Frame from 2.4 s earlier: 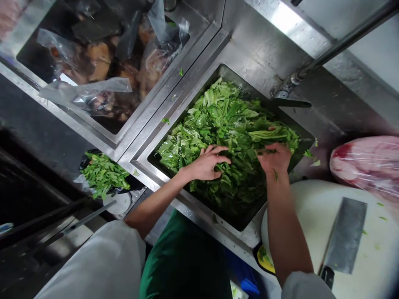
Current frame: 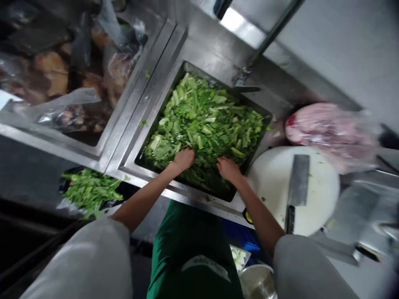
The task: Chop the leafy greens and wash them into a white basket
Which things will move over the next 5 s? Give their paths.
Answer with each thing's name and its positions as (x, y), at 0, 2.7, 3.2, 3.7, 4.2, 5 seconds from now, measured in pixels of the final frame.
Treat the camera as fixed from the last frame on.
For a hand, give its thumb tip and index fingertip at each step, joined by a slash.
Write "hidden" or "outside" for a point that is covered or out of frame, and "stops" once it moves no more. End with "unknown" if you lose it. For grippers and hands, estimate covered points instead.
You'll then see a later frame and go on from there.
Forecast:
left hand: (195, 156)/(194, 155) outside outside outside outside outside

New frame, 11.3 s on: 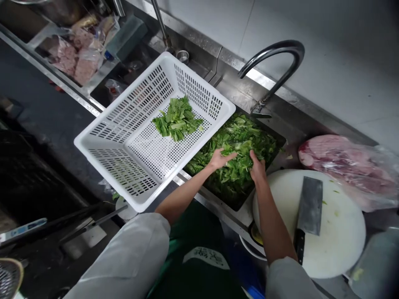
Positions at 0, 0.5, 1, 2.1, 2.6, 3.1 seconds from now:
chopped leafy greens: (240, 158) (234, 154) (237, 157) (230, 154) (243, 156) (179, 93)
left hand: (235, 154)/(232, 153) (221, 171)/(206, 160) (241, 172)/(236, 166) unknown
right hand: (250, 152)/(250, 150) (230, 179)/(232, 177) (240, 171)/(242, 169) (232, 157)/(231, 157) (248, 150)/(249, 148) (194, 84)/(200, 80)

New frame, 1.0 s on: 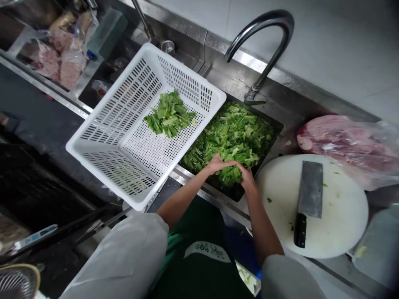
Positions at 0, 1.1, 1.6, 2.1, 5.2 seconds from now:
chopped leafy greens: (232, 148) (226, 146) (237, 146) (156, 82) (147, 134)
right hand: (237, 161)/(239, 159) (228, 148)/(228, 148) (242, 139)/(243, 136) (171, 70)/(180, 67) (159, 118)/(158, 106)

